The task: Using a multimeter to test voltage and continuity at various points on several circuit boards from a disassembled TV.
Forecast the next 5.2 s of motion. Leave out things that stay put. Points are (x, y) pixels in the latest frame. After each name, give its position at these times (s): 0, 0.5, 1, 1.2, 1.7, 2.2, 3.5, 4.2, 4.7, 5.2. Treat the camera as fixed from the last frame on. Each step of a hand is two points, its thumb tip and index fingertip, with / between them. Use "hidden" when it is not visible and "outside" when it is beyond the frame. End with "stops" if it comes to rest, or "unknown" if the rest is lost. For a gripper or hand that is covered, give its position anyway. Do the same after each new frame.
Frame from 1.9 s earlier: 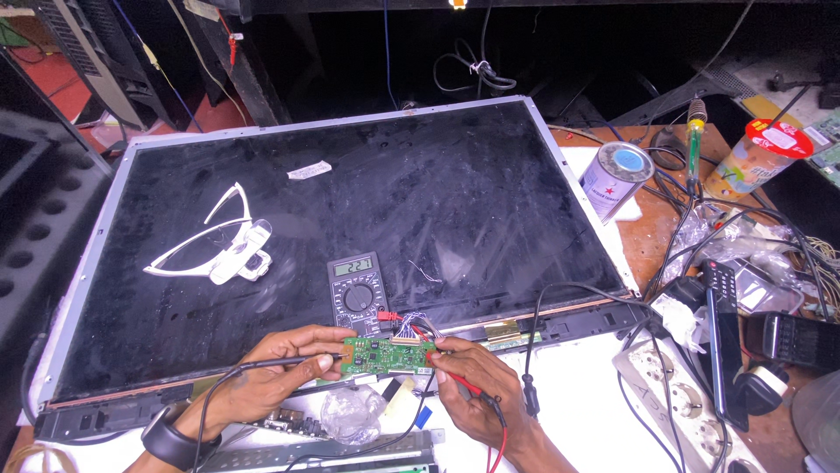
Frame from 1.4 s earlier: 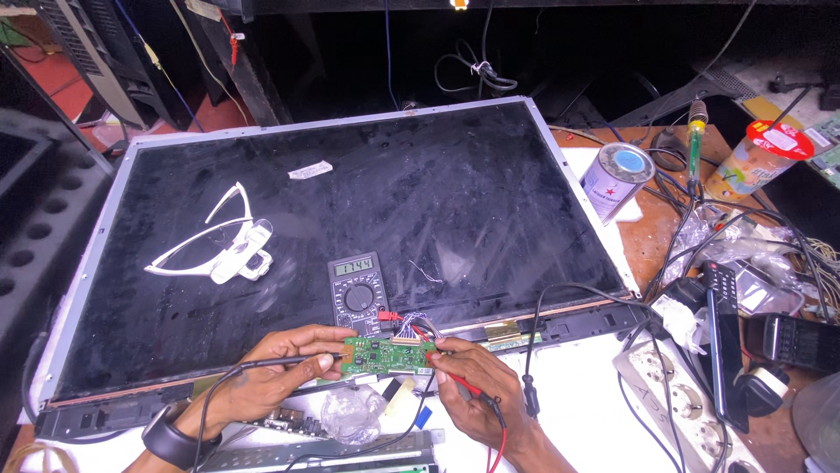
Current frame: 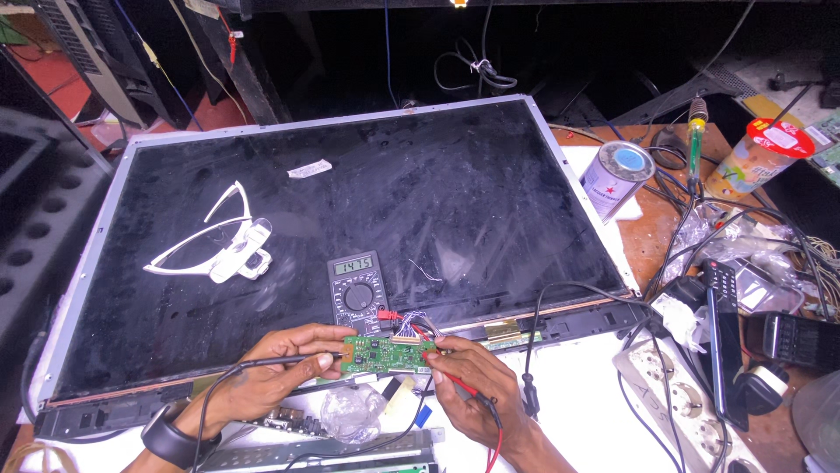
small green circuit board: (388, 353) (388, 355) (353, 362) (290, 377) (383, 366) (383, 365) (442, 433) (490, 408) hidden hidden
red multimeter probe: (462, 384) (466, 387) (439, 388) (384, 391) (445, 376) (442, 377) (485, 417) (532, 390) hidden hidden
black multimeter probe: (286, 359) (286, 360) (230, 381) (163, 411) (281, 366) (278, 363) outside outside outside outside
left hand: (331, 361)/(355, 333) (331, 361)/(355, 334) (288, 377)/(309, 346) (215, 398)/(235, 364) (327, 365)/(351, 340) (325, 364)/(352, 339) outside/(182, 439) (135, 451)/(140, 421) (143, 434)/(138, 407) (139, 429)/(145, 414)
right hand: (437, 370)/(429, 362) (439, 372)/(431, 364) (414, 380)/(404, 368) (363, 385)/(352, 373) (437, 381)/(424, 362) (409, 395)/(424, 350) (476, 445)/(459, 405) (526, 395)/(531, 397) unknown

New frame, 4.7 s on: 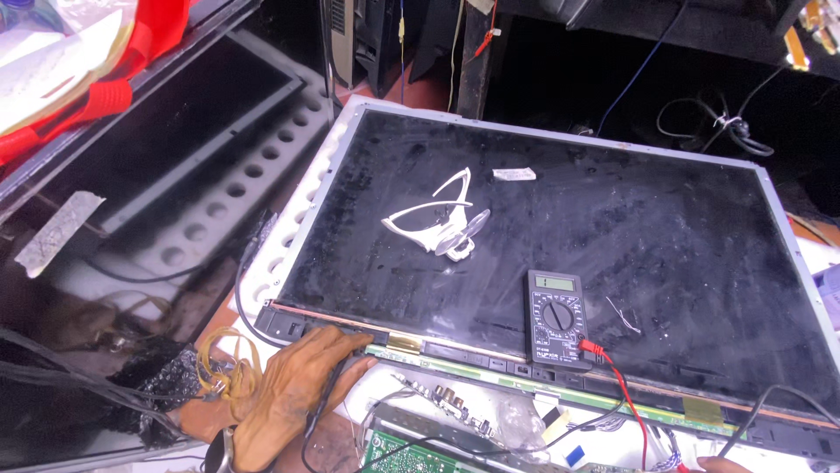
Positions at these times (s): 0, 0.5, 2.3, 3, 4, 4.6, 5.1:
black multimeter probe: (324, 394) (334, 389) hidden (397, 383) (551, 451) (557, 433) (582, 470)

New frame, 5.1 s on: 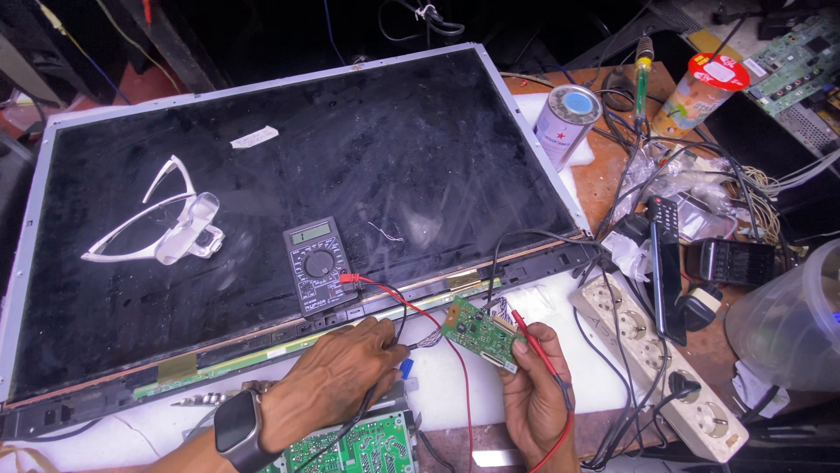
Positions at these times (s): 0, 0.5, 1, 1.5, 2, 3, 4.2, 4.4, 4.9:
small green circuit board: (483, 334) (467, 336) (512, 313) (492, 318) (401, 324) (416, 321) (429, 324) (432, 319) (389, 313)
red multimeter probe: (538, 348) (526, 351) (551, 348) (544, 358) (462, 368) (460, 351) (479, 350) (479, 344) (462, 334)
black multimeter probe: (371, 388) (383, 383) (326, 415) (377, 395) (332, 383) (369, 347) (310, 362) (324, 359) (304, 357)
left hand: (394, 368)/(386, 369) (405, 383)/(394, 365) (351, 364)/(381, 363) (371, 373)/(382, 376) (401, 358)/(372, 368) (385, 335)/(372, 338) (352, 317)/(385, 293) (370, 313)/(398, 308) (366, 323)/(365, 338)
right hand: (517, 346)/(529, 331) (505, 352)/(520, 341) (532, 349)/(548, 333) (518, 359)/(533, 344) (426, 363)/(440, 351) (421, 348)/(422, 336) (441, 332)/(454, 326) (442, 326)/(456, 319) (432, 319)/(440, 307)

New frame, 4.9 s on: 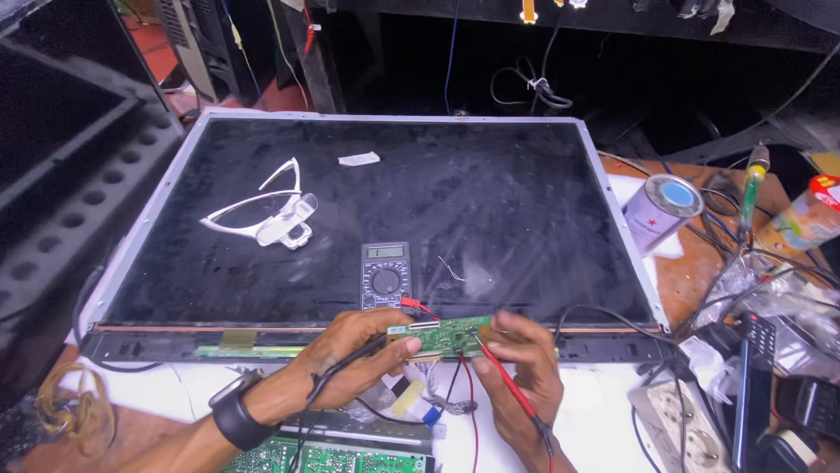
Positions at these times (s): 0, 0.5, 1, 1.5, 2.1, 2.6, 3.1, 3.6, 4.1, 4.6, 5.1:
small green circuit board: (440, 338) (438, 341) (440, 366) (444, 365) (437, 367) (430, 355) stops
red multimeter probe: (508, 381) (503, 378) (505, 380) (502, 381) (505, 382) (506, 377) (500, 370) stops
black multimeter probe: (352, 357) (353, 342) (366, 357) (347, 370) (335, 381) (331, 362) stops
left hand: (418, 340)/(411, 356) (421, 344)/(402, 363) (423, 349)/(439, 341) (386, 346)/(409, 360) (390, 357)/(415, 345) (377, 346)/(405, 332) (372, 346)/(397, 328) stops
right hand: (480, 357)/(492, 347) (477, 361)/(487, 344) (477, 365)/(473, 355) (477, 364)/(476, 354) (476, 367)/(473, 355) (475, 357)/(466, 347) (474, 358)/(472, 332) (478, 357)/(461, 346) stops

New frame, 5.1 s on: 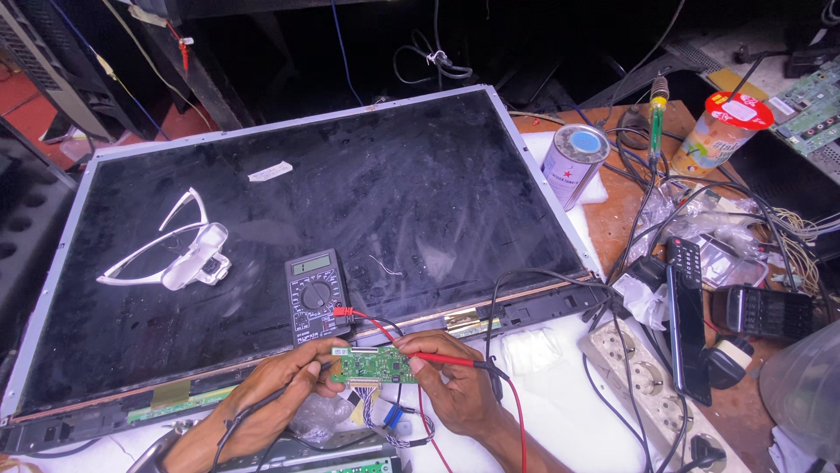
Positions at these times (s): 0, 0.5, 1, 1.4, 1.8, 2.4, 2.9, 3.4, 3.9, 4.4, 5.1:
black multimeter probe: (273, 395) (276, 408) (276, 416) (275, 416) (275, 417) (276, 418) (275, 419) (275, 418) (274, 416) (269, 412) (272, 402)

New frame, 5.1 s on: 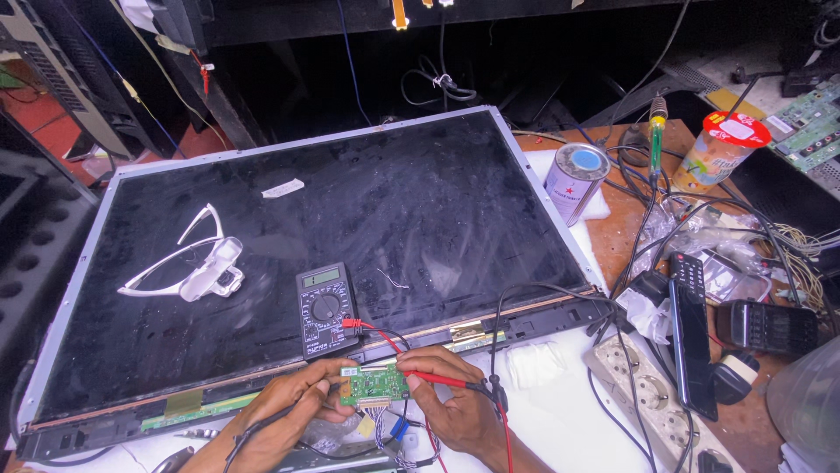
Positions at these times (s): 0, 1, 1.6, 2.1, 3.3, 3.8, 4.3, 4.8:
black multimeter probe: (282, 413) (285, 426) (289, 429) (292, 428) (288, 428) (290, 428) (288, 417) (286, 417)

